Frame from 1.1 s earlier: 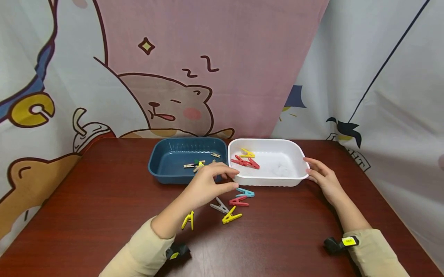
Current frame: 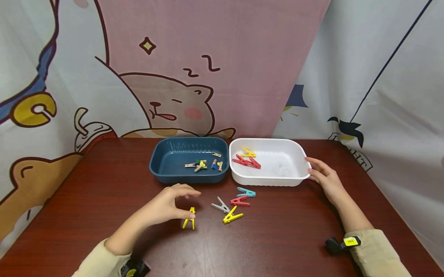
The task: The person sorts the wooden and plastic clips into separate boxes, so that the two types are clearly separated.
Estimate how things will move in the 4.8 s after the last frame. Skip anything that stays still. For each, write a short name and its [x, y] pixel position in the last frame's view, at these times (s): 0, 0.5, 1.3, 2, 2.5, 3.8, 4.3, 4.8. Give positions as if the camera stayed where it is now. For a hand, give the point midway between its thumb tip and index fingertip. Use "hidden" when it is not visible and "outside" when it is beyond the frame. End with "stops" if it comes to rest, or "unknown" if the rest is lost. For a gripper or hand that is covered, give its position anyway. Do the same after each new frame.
yellow plastic clip: [190, 219] [190, 219] [190, 217] [190, 217] [195, 212] [235, 179] [251, 162] [262, 156]
left hand: [203, 206] [197, 218] [194, 220] [196, 219] [200, 213] [241, 181] [256, 164] [267, 156]

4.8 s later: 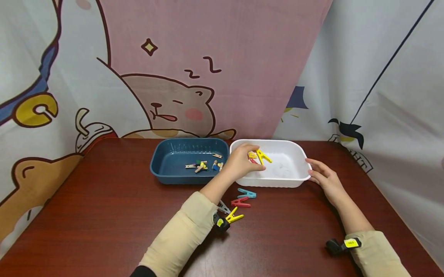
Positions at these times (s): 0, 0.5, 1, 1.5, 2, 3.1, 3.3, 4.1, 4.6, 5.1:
yellow plastic clip: [263, 157] [268, 154] [269, 156] [269, 158] [267, 165] stops
left hand: [268, 157] [273, 155] [274, 156] [274, 158] [273, 158] [275, 169] [270, 172] [242, 193] [226, 202] [226, 207]

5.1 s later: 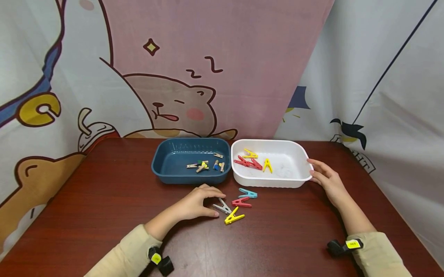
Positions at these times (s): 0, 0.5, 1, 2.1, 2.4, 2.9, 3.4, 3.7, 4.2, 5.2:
gray plastic clip: [224, 207] [224, 208] [223, 205] [246, 181] [254, 170] [256, 163] [254, 161] [253, 161] [238, 168] [238, 168]
left hand: [227, 207] [226, 208] [225, 205] [247, 182] [256, 171] [258, 163] [257, 161] [256, 161] [255, 162] [258, 183]

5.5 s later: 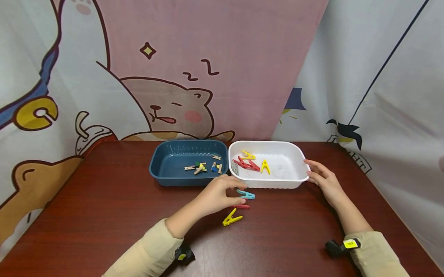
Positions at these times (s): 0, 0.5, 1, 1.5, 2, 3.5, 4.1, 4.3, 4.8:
yellow plastic clip: [231, 219] [231, 219] [233, 217] [232, 219] [234, 220] [265, 180] [274, 164] [275, 161] [278, 159]
left hand: [252, 195] [242, 209] [239, 220] [240, 222] [239, 222] [271, 181] [279, 164] [280, 161] [284, 159]

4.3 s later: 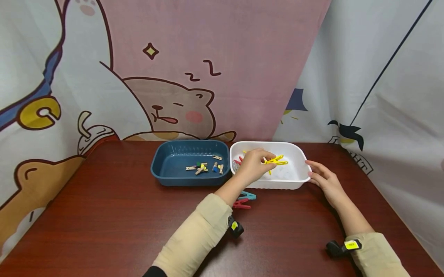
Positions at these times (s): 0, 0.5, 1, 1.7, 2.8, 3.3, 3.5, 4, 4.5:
left hand: [282, 162] [285, 159] [284, 159] [285, 159] [281, 174] [267, 187] [260, 190] [245, 199] [244, 206]

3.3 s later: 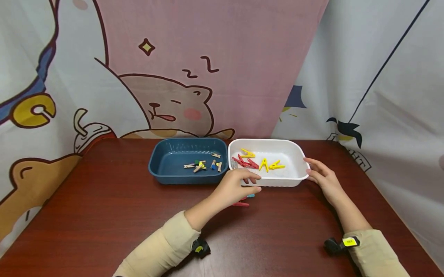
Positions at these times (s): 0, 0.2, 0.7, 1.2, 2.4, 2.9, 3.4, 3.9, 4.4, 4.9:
red plastic clip: [240, 204] [240, 204] [240, 204] [240, 204] [240, 205] [243, 202] [249, 189] [254, 169] [260, 152] [261, 145]
left hand: [266, 185] [258, 188] [244, 197] [242, 204] [244, 207] [247, 205] [251, 192] [257, 172] [263, 155] [265, 148]

